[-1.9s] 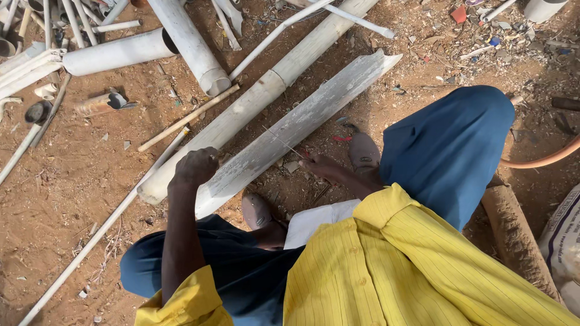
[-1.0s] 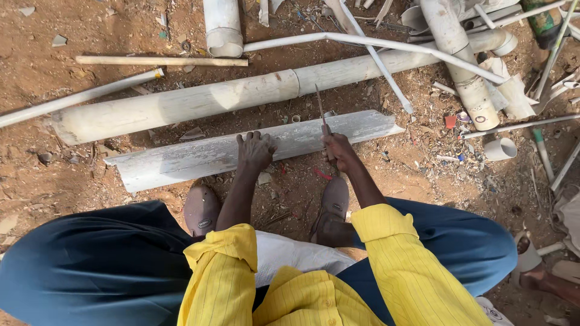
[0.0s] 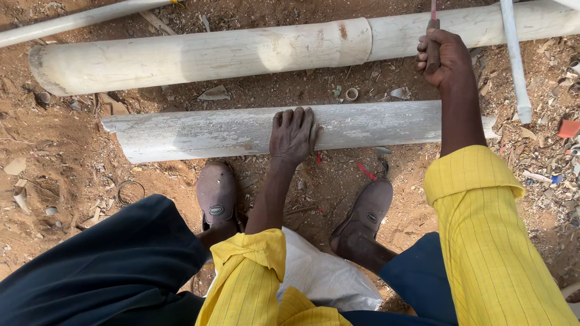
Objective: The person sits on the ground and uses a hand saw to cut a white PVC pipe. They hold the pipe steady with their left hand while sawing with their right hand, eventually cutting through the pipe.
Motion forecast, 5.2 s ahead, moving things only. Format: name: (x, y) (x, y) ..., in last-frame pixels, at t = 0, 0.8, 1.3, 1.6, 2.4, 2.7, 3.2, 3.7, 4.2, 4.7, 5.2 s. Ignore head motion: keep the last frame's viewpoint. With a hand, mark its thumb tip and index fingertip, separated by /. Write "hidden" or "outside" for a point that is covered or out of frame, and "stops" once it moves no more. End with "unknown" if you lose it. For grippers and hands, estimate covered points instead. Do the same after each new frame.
red-bladed hand saw with wooden handle: (433, 23) (461, 13) (485, 90) (445, 137) (430, 160) (442, 166) (438, 170) (423, 169) (409, 159) (366, 150) (358, 147)
thin bent white PVC pipe: (571, 4) (560, 38) (554, 59) (473, 102) (468, 148) (490, 180) (468, 169) (405, 139) (379, 109) (357, 120) (375, 120)
left hand: (317, 127)/(305, 110) (319, 123)/(310, 105) (318, 126)/(310, 112) (302, 98)/(304, 95) (371, 153)/(372, 141) (387, 157)/(409, 136) (349, 161)/(341, 141) (287, 140)/(281, 123) (265, 117)/(258, 101) (285, 123)/(273, 107) (292, 127)/(280, 118)
right hand: (430, 33)/(425, 40) (461, 10)/(455, 10) (462, 117)/(456, 103) (427, 166)/(421, 151) (410, 180)/(405, 167) (419, 187)/(413, 175) (421, 184)/(416, 176) (407, 178)/(405, 177) (392, 173)/(391, 173) (353, 186)/(355, 176) (350, 187)/(350, 177)

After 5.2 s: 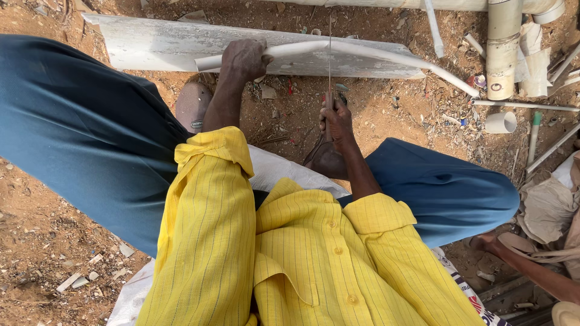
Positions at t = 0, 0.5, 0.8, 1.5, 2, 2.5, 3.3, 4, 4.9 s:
red-bladed hand saw with wooden handle: (330, 72) (320, 80) (320, 80) (317, 77) (308, 80) (306, 80) (299, 75) (310, 75) (314, 73)
thin bent white PVC pipe: (343, 47) (358, 47) (361, 45) (344, 43) (330, 40) (331, 41) (318, 45) stops
left hand: (271, 60)/(259, 55) (272, 56)/(259, 60) (275, 47)/(254, 60) (271, 59)/(251, 66) (253, 68)/(243, 67) (258, 60)/(248, 65) (260, 58)/(253, 47) (261, 59)/(253, 39) (224, 65)/(218, 51)
right hand: (323, 111)/(323, 105) (318, 112)/(317, 107) (317, 112)/(316, 107) (315, 113)/(315, 110) (310, 116)/(309, 112) (309, 117)/(308, 113) (304, 112)/(303, 109) (311, 94)/(308, 100) (318, 95)/(313, 105)

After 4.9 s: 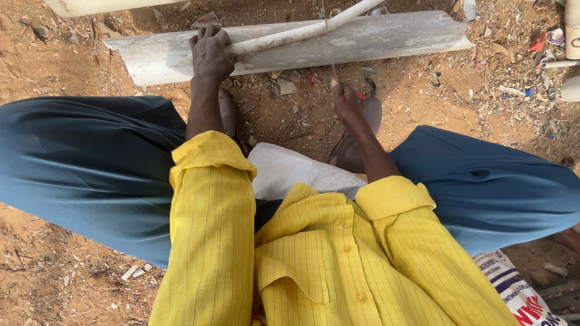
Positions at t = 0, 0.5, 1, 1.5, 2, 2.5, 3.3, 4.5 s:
red-bladed hand saw with wooden handle: (331, 56) (329, 55) (318, 58) (303, 59) (277, 69) (271, 67) (415, 62) (468, 58)
thin bent white PVC pipe: (328, 25) (326, 25) (320, 28) (332, 22) (331, 21) (335, 17) (366, 14) (465, 46)
left hand: (237, 61)/(229, 48) (244, 62)/(234, 50) (247, 65)/(236, 49) (247, 62)/(238, 46) (247, 61)/(236, 47) (247, 56)/(238, 47) (287, 61)/(278, 53) (359, 115)/(351, 106)
right hand: (336, 81)/(332, 91) (332, 79)/(329, 88) (322, 88)/(320, 93) (313, 93)/(316, 92) (296, 101)/(299, 100) (294, 98)/(296, 96) (388, 68)/(373, 76) (460, 54)/(436, 57)

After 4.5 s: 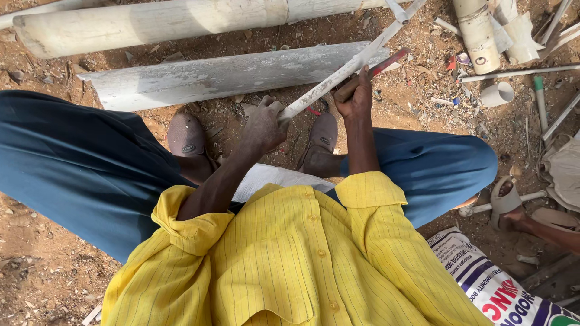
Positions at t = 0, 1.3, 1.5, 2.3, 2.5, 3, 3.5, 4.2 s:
red-bladed hand saw with wooden handle: (375, 70) (419, 46) (378, 41) (239, 59) (284, 44) (305, 85) (281, 98) (270, 92)
thin bent white PVC pipe: (364, 57) (373, 51) (339, 61) (208, 105) (209, 108) (186, 107) (180, 104) (191, 114)
left hand: (288, 122)/(283, 116) (303, 137)/(293, 116) (302, 127)/(298, 102) (241, 116)/(234, 102) (236, 109)/(228, 99) (224, 102)/(224, 89) (214, 102)/(226, 82) (225, 103)/(223, 93)
right hand: (369, 68)/(350, 72) (391, 54)/(376, 39) (369, 28)/(356, 23) (265, 102)/(270, 87) (277, 75)/(281, 63) (293, 116)/(298, 115) (279, 127)/(288, 127) (272, 123)/(281, 126)

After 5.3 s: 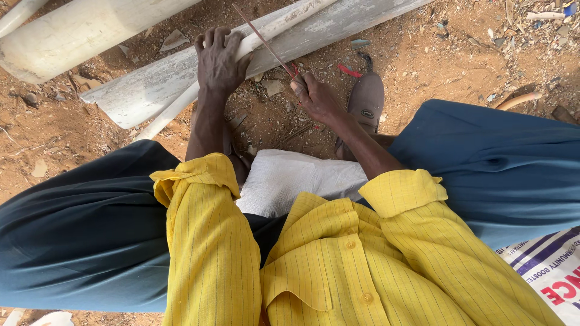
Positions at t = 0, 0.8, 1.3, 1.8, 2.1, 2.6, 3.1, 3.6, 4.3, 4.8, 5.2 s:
red-bladed hand saw with wooden handle: (274, 54) (311, 56) (317, 58) (280, 71) (332, 29) (341, 28) (333, 30) (346, 22) (305, 47) (305, 51) (341, 19)
left hand: (252, 57)/(238, 37) (247, 61)/(230, 37) (247, 65)/(228, 38) (257, 72)/(230, 38) (252, 60)/(230, 38) (250, 58)/(229, 37) (250, 63)/(230, 40) (246, 63)/(230, 39) (248, 60)/(228, 37) stops
right hand: (294, 84)/(301, 85) (314, 72)/(317, 76) (322, 69)/(324, 75) (297, 91)/(302, 90) (338, 61)/(336, 74) (345, 59)/(346, 72) (344, 56)/(347, 76) (350, 51)/(351, 67) (318, 72)/(324, 82) (317, 69)/(324, 76) (353, 44)/(359, 53)

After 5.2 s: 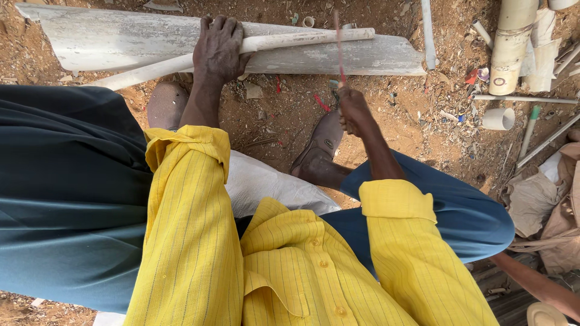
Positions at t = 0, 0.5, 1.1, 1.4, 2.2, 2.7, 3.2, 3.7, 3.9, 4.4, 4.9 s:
red-bladed hand saw with wooden handle: (341, 62) (352, 64) (330, 63) (312, 73) (311, 78) (326, 72) (338, 74) (343, 74) (277, 88) (278, 88) (293, 89)
thin bent white PVC pipe: (185, 62) (184, 64) (184, 63) (186, 66) (191, 65) (192, 71) stops
left hand: (252, 55)/(238, 26) (250, 58)/(240, 29) (251, 58)/(238, 33) (251, 61)/(237, 33) (246, 60)/(240, 41) (249, 64)/(240, 46) stops
right hand: (345, 85)/(342, 94) (345, 86)/(342, 102) (327, 94)/(322, 104) (312, 95)/(309, 99) (312, 98)/(305, 113) (322, 99)/(317, 108) (334, 95)/(327, 109) (338, 94)/(331, 110) (290, 109)/(294, 110) (287, 111)/(290, 113) (296, 104)/(298, 106)

